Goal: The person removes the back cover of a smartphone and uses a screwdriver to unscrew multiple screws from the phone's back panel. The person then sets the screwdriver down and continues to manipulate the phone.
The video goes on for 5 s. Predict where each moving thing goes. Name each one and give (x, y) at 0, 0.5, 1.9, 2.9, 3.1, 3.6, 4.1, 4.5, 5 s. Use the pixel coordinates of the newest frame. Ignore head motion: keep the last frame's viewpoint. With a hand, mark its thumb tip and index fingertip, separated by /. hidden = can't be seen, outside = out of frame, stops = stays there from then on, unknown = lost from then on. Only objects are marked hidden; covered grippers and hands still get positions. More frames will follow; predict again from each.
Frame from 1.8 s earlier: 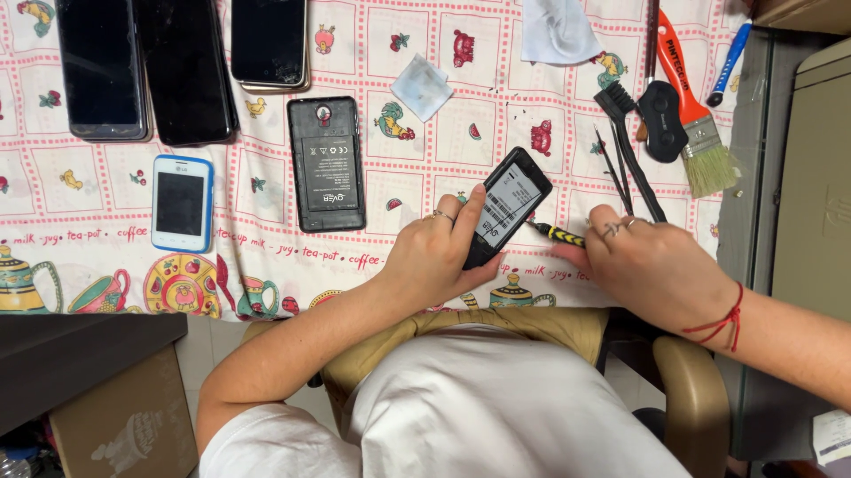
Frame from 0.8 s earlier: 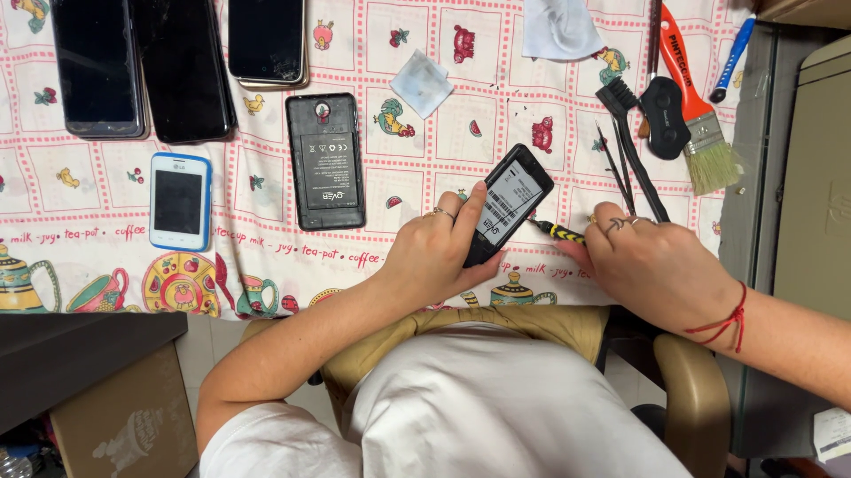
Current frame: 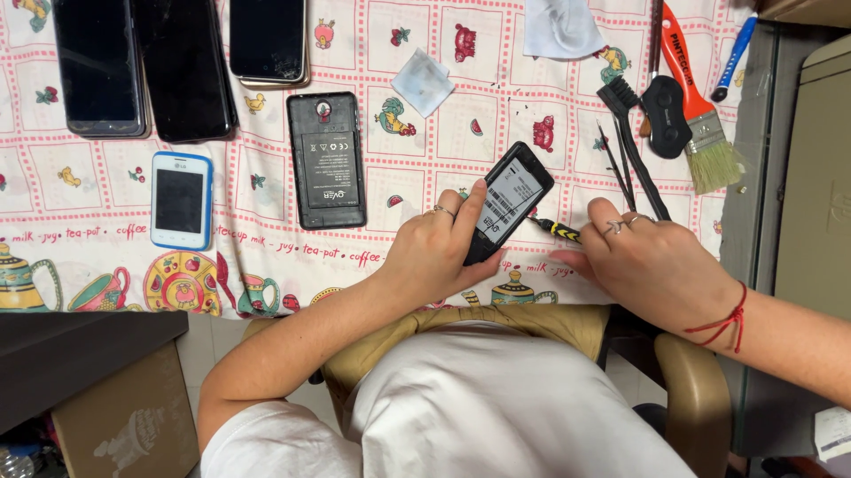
right hand: (559, 258)/(607, 243) (558, 253)/(607, 234) (619, 229)/(606, 238) (597, 227)/(596, 219) (565, 243)/(609, 246) (567, 244)/(609, 242) (620, 230)/(604, 238) (598, 224)/(614, 246) (603, 230)/(613, 251)

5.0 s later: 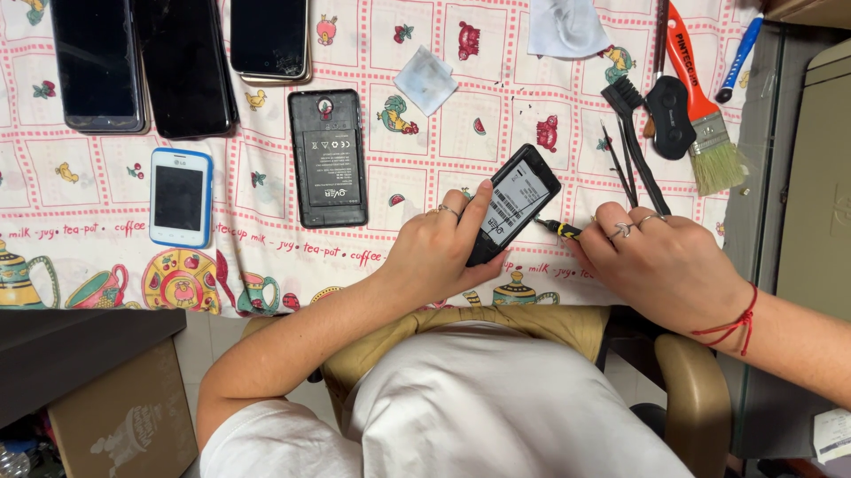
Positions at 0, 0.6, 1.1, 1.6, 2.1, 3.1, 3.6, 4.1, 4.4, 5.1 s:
right hand: (605, 229)/(615, 250) (605, 229)/(615, 251) (602, 232)/(614, 253) (597, 229)/(615, 253) (626, 237)/(609, 252) (580, 244)/(609, 249) (568, 250)/(613, 246) (628, 230)/(609, 232) (632, 232)/(618, 247) (621, 237)/(611, 251)

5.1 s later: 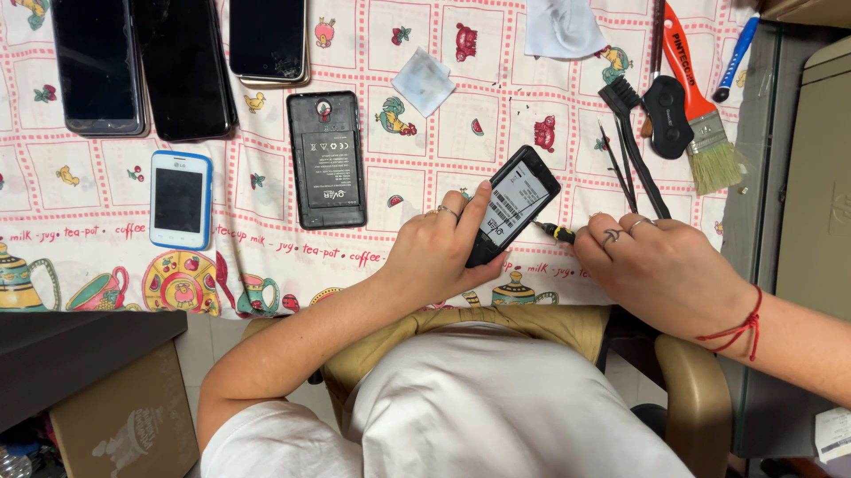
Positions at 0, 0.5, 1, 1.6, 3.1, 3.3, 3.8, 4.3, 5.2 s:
black and yellow screwdriver: (568, 236) (567, 235) (568, 234) (567, 236) (574, 234) (577, 229) (592, 214) (586, 218) (576, 224)
left hand: (507, 256)/(484, 185) (507, 256)/(484, 185) (507, 256)/(484, 185) (507, 255)/(485, 184) (500, 254)/(502, 182) (490, 251)/(507, 184) (494, 237)/(486, 177) (493, 237)/(485, 183) (492, 237)/(486, 187)
right hand: (618, 238)/(608, 251) (618, 237)/(607, 251) (619, 238)/(608, 249) (620, 236)/(609, 252) (589, 249)/(601, 238) (595, 244)/(592, 233) (587, 236)/(600, 197) (580, 235)/(591, 205) (594, 224)/(618, 220)

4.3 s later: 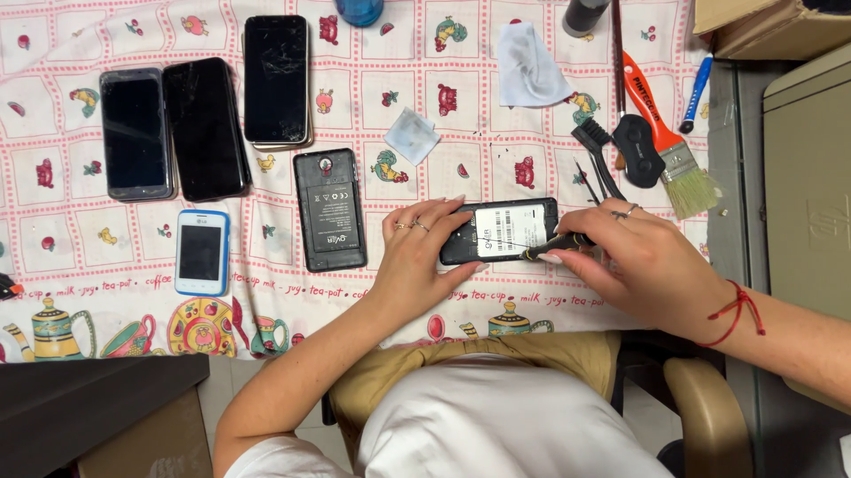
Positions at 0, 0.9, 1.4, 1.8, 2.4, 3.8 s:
black and yellow screwdriver: (561, 243) (554, 250) (552, 252) stops
right hand: (558, 260)/(565, 230) (570, 248)/(593, 243) (559, 258)/(597, 242) (565, 252)/(582, 241) (607, 248)/(571, 247) (598, 249)/(570, 246)

